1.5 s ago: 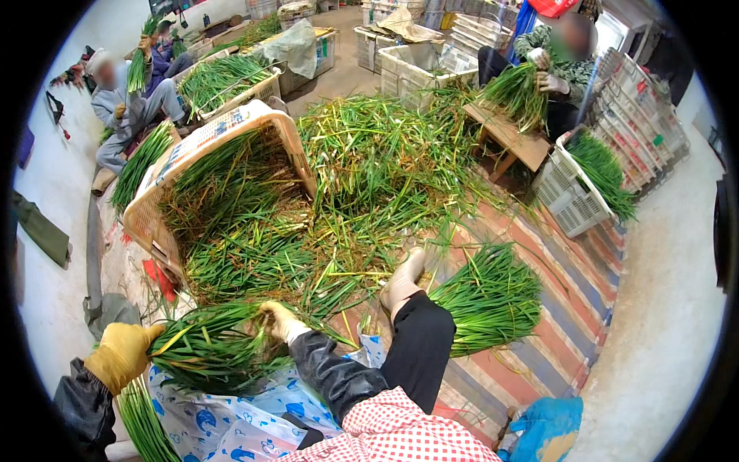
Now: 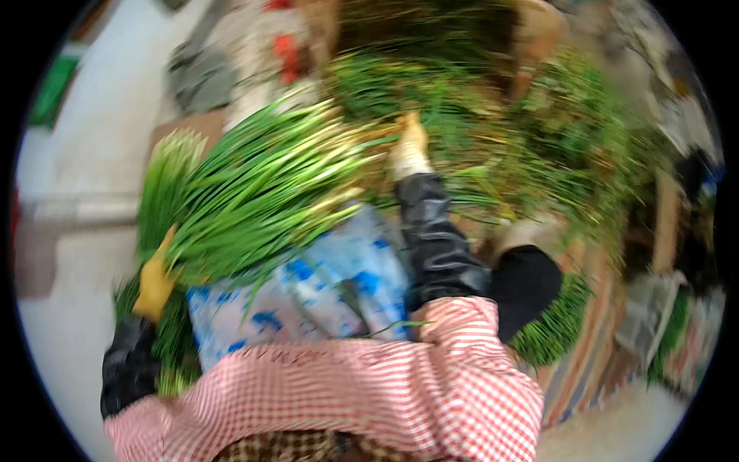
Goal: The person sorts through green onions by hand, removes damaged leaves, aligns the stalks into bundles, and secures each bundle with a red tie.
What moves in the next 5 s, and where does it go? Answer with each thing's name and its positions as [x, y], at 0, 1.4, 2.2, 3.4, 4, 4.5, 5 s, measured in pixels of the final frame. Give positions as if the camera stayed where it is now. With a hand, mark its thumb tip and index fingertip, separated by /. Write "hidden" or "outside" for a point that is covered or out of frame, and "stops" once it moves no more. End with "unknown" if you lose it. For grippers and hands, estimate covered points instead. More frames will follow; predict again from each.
large bunch of green onions: [268, 191] [200, 217] [193, 232] [357, 117] stops
left hand: [178, 267]/[172, 226] [120, 270]/[122, 252] [110, 288]/[114, 280] [274, 46]/[312, 27] [257, 148]/[272, 135] [376, 187]/[383, 184] [471, 173]/[477, 179]
right hand: [415, 113]/[396, 118] [450, 148]/[442, 147] [396, 190]/[396, 183] [552, 306]/[548, 313] [515, 264]/[518, 267] [585, 185]/[580, 190] [482, 202]/[480, 210]

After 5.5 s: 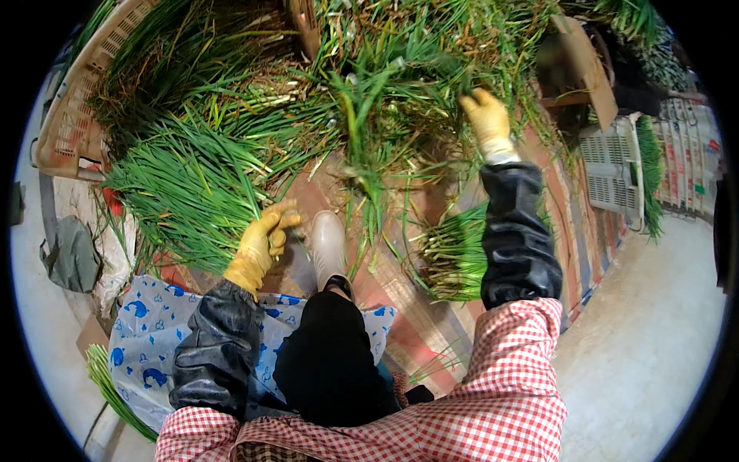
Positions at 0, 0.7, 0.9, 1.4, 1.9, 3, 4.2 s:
small bunch of green onions: hidden [268, 44] [254, 47] [286, 104] [280, 129] [275, 154] [267, 178]
left hand: [278, 212]/[291, 204] [297, 94]/[299, 93] [259, 75]/[266, 76] [285, 118]/[284, 129] [270, 135]/[269, 143] [281, 172]/[278, 181] [267, 216]/[268, 218]
right hand: [462, 96]/[471, 95] [320, 59]/[361, 16] [327, 189]/[338, 175] [334, 151]/[319, 154] [370, 198]/[373, 197] [303, 214]/[301, 221] [287, 190]/[287, 176]

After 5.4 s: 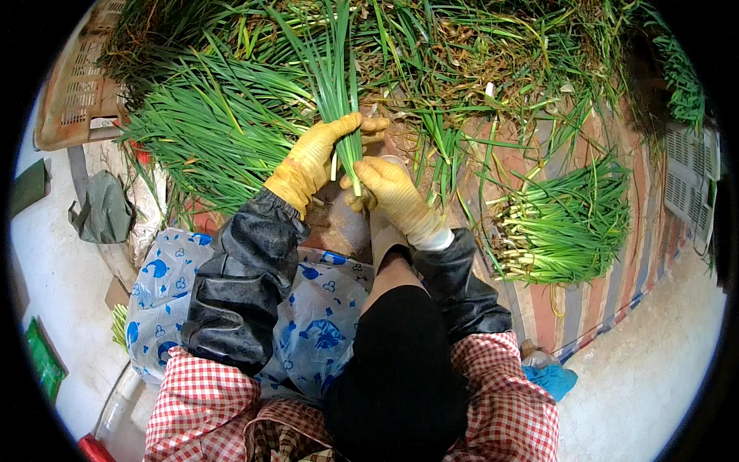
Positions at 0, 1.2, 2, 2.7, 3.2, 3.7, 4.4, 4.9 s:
small bunch of green onions: [335, 98] [336, 102] [328, 113] [261, 136] [261, 127] [259, 129] [218, 140] [254, 127]
thin green onion stalk: hidden [398, 146] [549, 138] hidden hidden hidden hidden hidden
handful of onion leaf scraps: hidden hidden [484, 71] [435, 66] [472, 123] [441, 84] hidden hidden
left hand: [360, 116]/[380, 126] [380, 141]/[386, 146] [336, 163]/[337, 155] [291, 165]/[303, 160] [285, 161]/[296, 156] [282, 166]/[291, 162] [241, 165]/[275, 157] [288, 147]/[306, 141]
right hand: [362, 161]/[350, 179] [401, 156]/[394, 162] [540, 142]/[528, 136] [456, 60]/[460, 36] [480, 176]/[459, 137] [462, 96]/[440, 52] unknown

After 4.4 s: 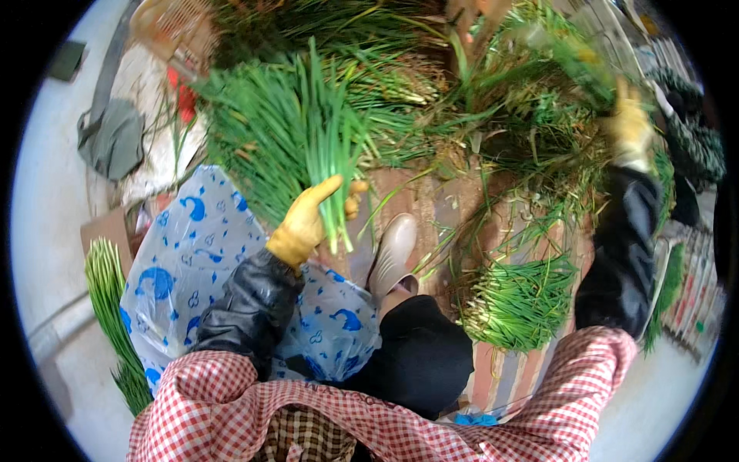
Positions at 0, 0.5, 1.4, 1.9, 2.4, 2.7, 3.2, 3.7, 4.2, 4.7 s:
small bunch of green onions: [326, 150] [333, 152] [251, 199] [257, 185] [273, 188] [266, 188] [263, 179] [242, 192] [221, 200] [257, 200]
left hand: [339, 179]/[361, 185] [353, 180]/[359, 181] [280, 207]/[286, 199] [285, 200]/[298, 194] [299, 197]/[309, 192] [287, 193]/[299, 192] [289, 196]/[296, 190] [260, 198]/[271, 190] [252, 199]/[255, 195] [281, 211]/[284, 206]
right hand: [612, 115]/[619, 94] [345, 212]/[339, 213] [354, 181]/[364, 180] [325, 203]/[329, 203] [319, 222]/[323, 222] [384, 194]/[391, 194] [333, 195]/[330, 193] [339, 192]/[338, 174] [398, 186]/[392, 189] [355, 196]/[362, 193]

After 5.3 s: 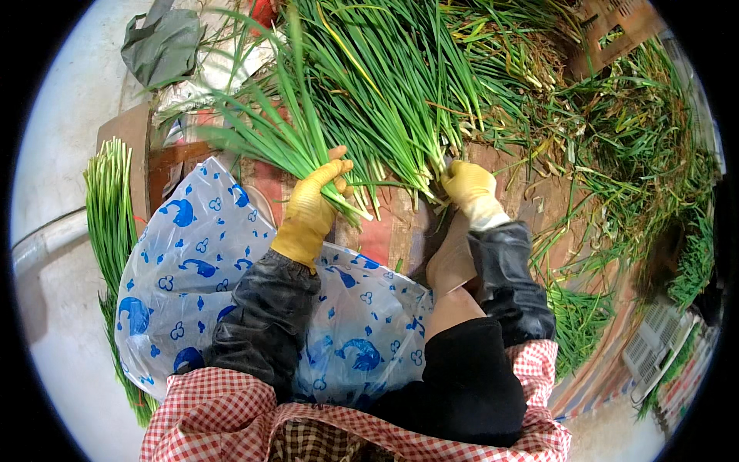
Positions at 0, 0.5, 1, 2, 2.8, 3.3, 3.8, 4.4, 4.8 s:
small bunch of green onions: [294, 139] [321, 135] [342, 133] [312, 135] [332, 145] [255, 148] [285, 136] [325, 140] [348, 148]
left hand: [336, 160]/[341, 153] [356, 165]/[369, 166] [345, 158]/[371, 158] [336, 158]/[346, 137] [353, 160]/[361, 152] [294, 146]/[304, 141] [323, 160]/[325, 164] [358, 171]/[364, 171] [377, 193]/[384, 189]
right hand: [444, 177]/[455, 179] [384, 221]/[378, 219] [376, 216]/[386, 218] [370, 225]/[372, 235] [380, 209]/[395, 210] [402, 194]/[415, 198] [414, 184]/[420, 185] [371, 204]/[389, 194] [376, 168]/[385, 167]

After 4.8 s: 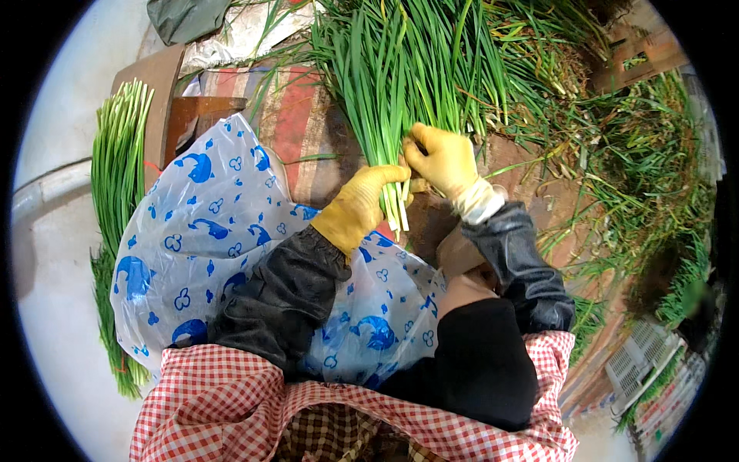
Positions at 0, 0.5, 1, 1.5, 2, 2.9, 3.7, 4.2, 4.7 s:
small bunch of green onions: [379, 121] [303, 71] [329, 111] [320, 108] [350, 105] [350, 92] [314, 88] [326, 104] [322, 103]
left hand: [405, 168]/[410, 166] [348, 113]/[351, 91] [366, 146]/[369, 145] [357, 138]/[365, 133] [372, 131]/[385, 130] [372, 131]/[382, 122] [317, 114]/[325, 114] [344, 130]/[355, 125] [352, 128]/[364, 126]
right hand: [404, 144]/[412, 145] [539, 143]/[541, 138] [427, 175]/[434, 174] [452, 185]/[462, 183] [393, 189]/[398, 186] [402, 123]/[403, 123] [587, 81]/[577, 78] [394, 143]/[390, 160] [392, 206]/[388, 214]

